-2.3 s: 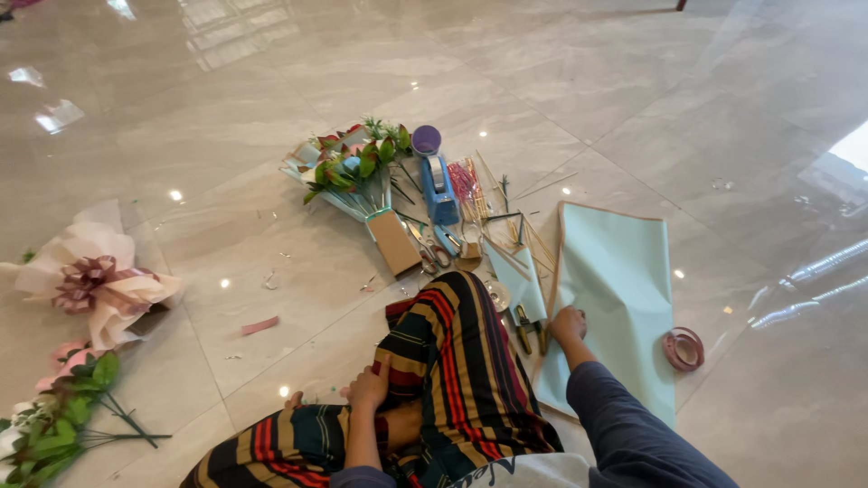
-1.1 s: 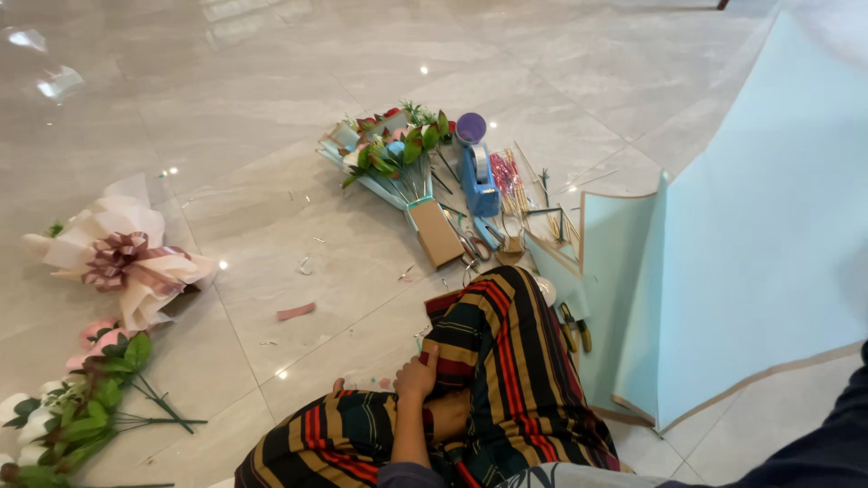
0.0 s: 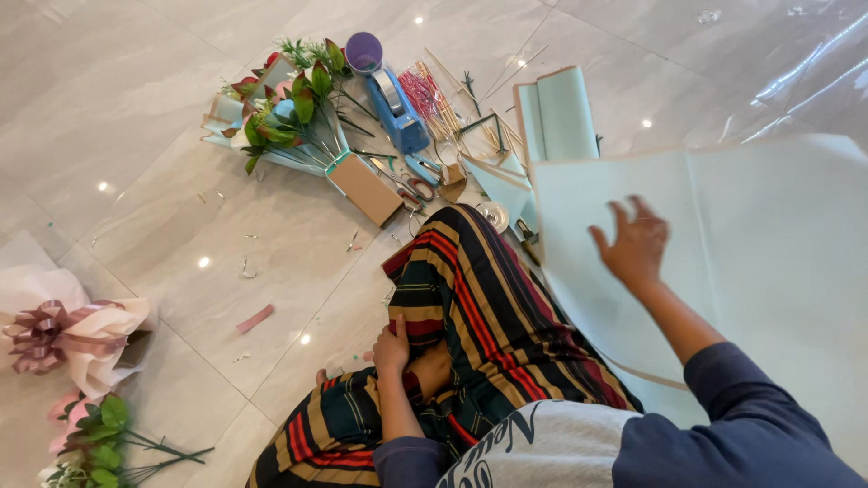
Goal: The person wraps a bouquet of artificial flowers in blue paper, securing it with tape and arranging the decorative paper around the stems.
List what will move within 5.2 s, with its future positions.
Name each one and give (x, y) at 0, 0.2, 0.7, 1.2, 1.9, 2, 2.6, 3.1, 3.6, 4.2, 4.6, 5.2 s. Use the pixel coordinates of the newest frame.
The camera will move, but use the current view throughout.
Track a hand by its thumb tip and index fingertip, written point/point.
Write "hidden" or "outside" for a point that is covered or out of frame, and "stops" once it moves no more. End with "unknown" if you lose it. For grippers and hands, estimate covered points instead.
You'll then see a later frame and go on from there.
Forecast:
light blue wrapping sheet with gold border: (705, 258) (745, 321) (718, 320) (448, 259) (205, 265) (214, 272) (253, 303) (239, 302) (234, 307) (223, 295) (228, 271) (234, 265)
left hand: (401, 321)/(392, 338) (399, 323)/(394, 340) (400, 326)/(395, 342) (417, 329)/(383, 319) (284, 352)/(268, 336) (261, 355)/(256, 348) (260, 365)/(248, 382) (256, 377)/(239, 384) (264, 371)/(247, 379) (275, 364)/(253, 361) (285, 361)/(270, 362) (299, 365)/(280, 372)
right hand: (592, 240)/(614, 215) (696, 269)/(763, 268) (739, 301)/(761, 307) (448, 318)/(450, 313) (169, 122)/(159, 113) (194, 140)/(201, 134) (351, 309)/(358, 285) (333, 295)/(357, 304) (345, 323)/(352, 300) (352, 269)/(360, 265) (450, 203)/(454, 190) (515, 223)/(530, 188)

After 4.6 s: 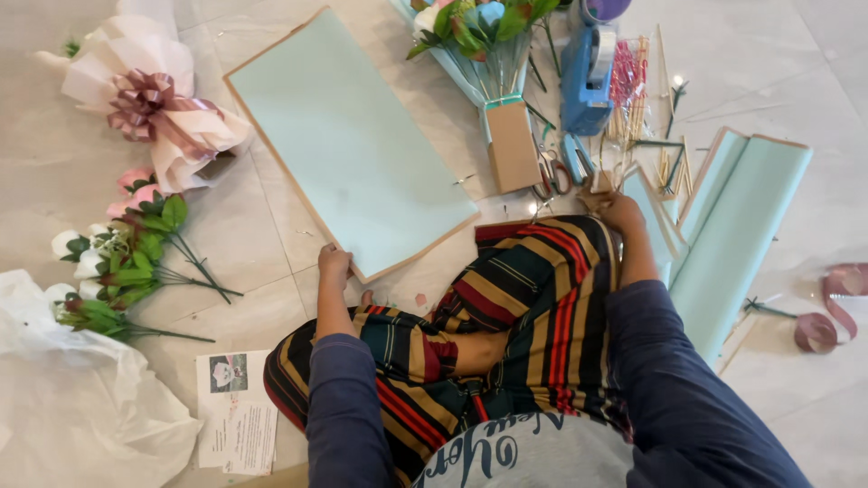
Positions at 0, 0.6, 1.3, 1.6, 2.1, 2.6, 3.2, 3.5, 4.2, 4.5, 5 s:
light blue wrapping sheet with gold border: (350, 142) (349, 138) (354, 132) (355, 136) (332, 134) (344, 173) (320, 143) stops
craft knife: hidden hidden (674, 241) (668, 229) (651, 196) (466, 230) (471, 225) (466, 223) (454, 223) (447, 210) (414, 157)
small folded blue paper scrap: (654, 220) (662, 228) (672, 230) (655, 230) stops
left hand: (356, 258)/(339, 249) (364, 268)/(341, 261) (366, 264)/(343, 261) (369, 265)/(349, 247) (343, 258)/(339, 243) (347, 259)/(327, 241) (400, 250)/(416, 225) (406, 249)/(420, 227) stops
right hand: (595, 206)/(606, 194) (649, 267)/(690, 243) (693, 259)/(701, 258) (658, 262)/(675, 256) (642, 211)/(651, 210) (485, 240)/(483, 227) (492, 234)/(481, 222) (491, 234)/(473, 217) (483, 238)/(457, 222) (474, 230)/(450, 212) (435, 179)/(417, 159)

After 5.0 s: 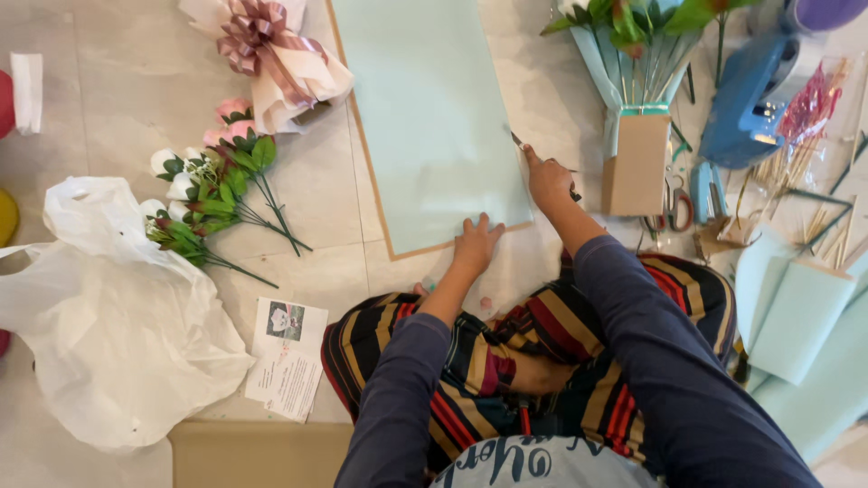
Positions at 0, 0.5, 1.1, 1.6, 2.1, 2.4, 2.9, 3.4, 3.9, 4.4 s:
light blue wrapping sheet with gold border: (434, 115) (434, 115) (434, 115) (434, 115) (434, 115) (434, 115) (434, 106) (455, 139) (467, 197) (451, 175)
craft knife: (523, 148) (486, 47) outside outside (509, 129) (511, 131) (514, 133) (547, 174) (602, 198) (577, 197)
left hand: (490, 248)/(507, 233) (488, 262)/(501, 238) (496, 266)/(500, 250) (488, 263)/(499, 243) (481, 252)/(502, 237) (444, 257)/(463, 215) (451, 220)/(466, 204) (480, 264)/(488, 248) (450, 229)/(451, 210) (436, 192)/(436, 182)
right hand: (540, 178)/(526, 151) (505, 76)/(495, 51) outside (495, 20)/outside (533, 143)/(515, 132) (535, 142)/(517, 132) (536, 139)/(518, 129) (571, 177)/(562, 186) (592, 204)/(589, 212) (601, 221)/(602, 217)

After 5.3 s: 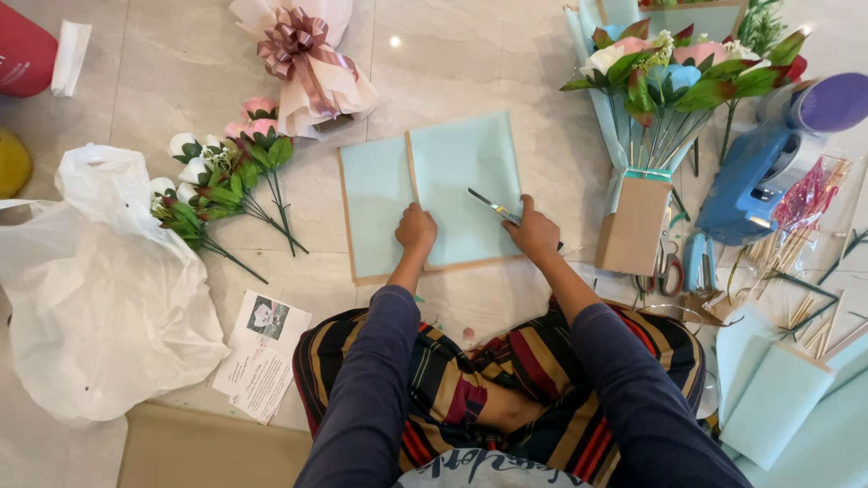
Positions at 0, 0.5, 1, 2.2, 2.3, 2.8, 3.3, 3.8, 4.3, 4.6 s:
craft knife: (505, 213) (507, 194) (501, 191) (534, 262) (531, 257) (546, 255) (550, 247) (551, 253) (535, 246) (539, 250)
left hand: (425, 216)/(421, 218) (419, 217)/(414, 219) (429, 215)/(410, 190) (510, 202)/(489, 172) (511, 206)/(490, 174) (518, 217)/(494, 181) stops
right hand: (505, 229)/(525, 205) (497, 212)/(522, 195) (496, 214)/(519, 193) (551, 290)/(553, 280) (539, 283)/(544, 273) (557, 278)/(560, 266) (565, 273)/(553, 254) (559, 278)/(552, 267) (546, 266)/(536, 255) (553, 279)/(544, 266)

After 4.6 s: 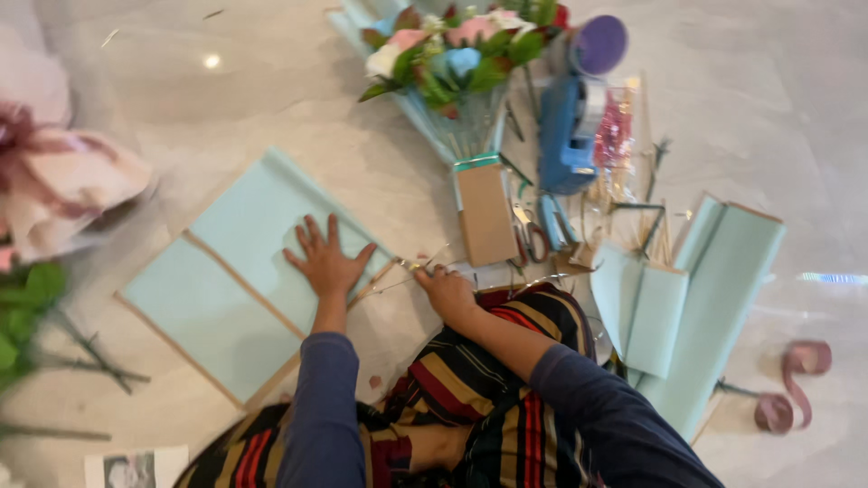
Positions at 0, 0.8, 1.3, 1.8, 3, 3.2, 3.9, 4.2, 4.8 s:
light blue wrapping sheet with gold border: (255, 271) (255, 271) (255, 271) (255, 271) (340, 238) stops
craft knife: (414, 267) (390, 238) (295, 145) (274, 148) (670, 382) (646, 384) stops
left hand: (376, 252)/(333, 223) (377, 256)/(331, 221) (376, 258)/(332, 223) (383, 270)/(346, 230) (381, 330)/(359, 307) (410, 339)/(394, 326) (422, 438)/(413, 407) (427, 452)/(418, 418) (436, 422)/(435, 409)
right hand: (439, 290)/(424, 281) (421, 256)/(404, 246) (322, 165)/(310, 154) (287, 170)/(281, 149) (646, 391)/(649, 389) (625, 390)/(634, 387) (642, 476)/(666, 455) (694, 480)/(712, 463) (594, 414)/(599, 390)

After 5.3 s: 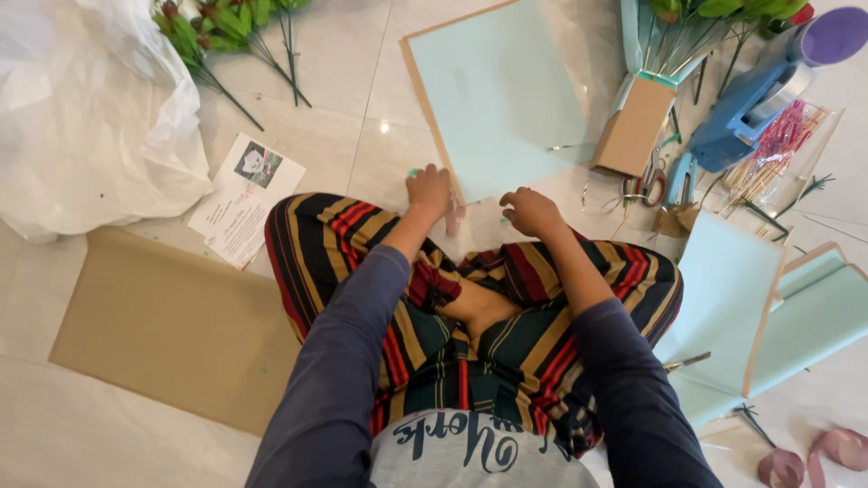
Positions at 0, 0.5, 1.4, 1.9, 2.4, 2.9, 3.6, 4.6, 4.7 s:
light blue wrapping sheet with gold border: (498, 98) (498, 98) (498, 95) (498, 104) (492, 108) (470, 90) (491, 137) (493, 143) (497, 142)
left hand: (454, 209)/(444, 190) (469, 204)/(449, 191) (455, 179)/(450, 171) (455, 154)/(453, 171) (443, 151)/(445, 166) (447, 143)/(437, 147) (432, 173)/(428, 174) (519, 176)/(502, 179) (517, 162)/(505, 174)
right hand: (506, 219)/(504, 210) (505, 234)/(513, 229) (483, 215)/(476, 193) (490, 201)/(491, 198) (494, 190)/(495, 199) (509, 174)/(507, 174) (473, 202)/(475, 175) (527, 158)/(526, 164) (523, 156)/(533, 163)

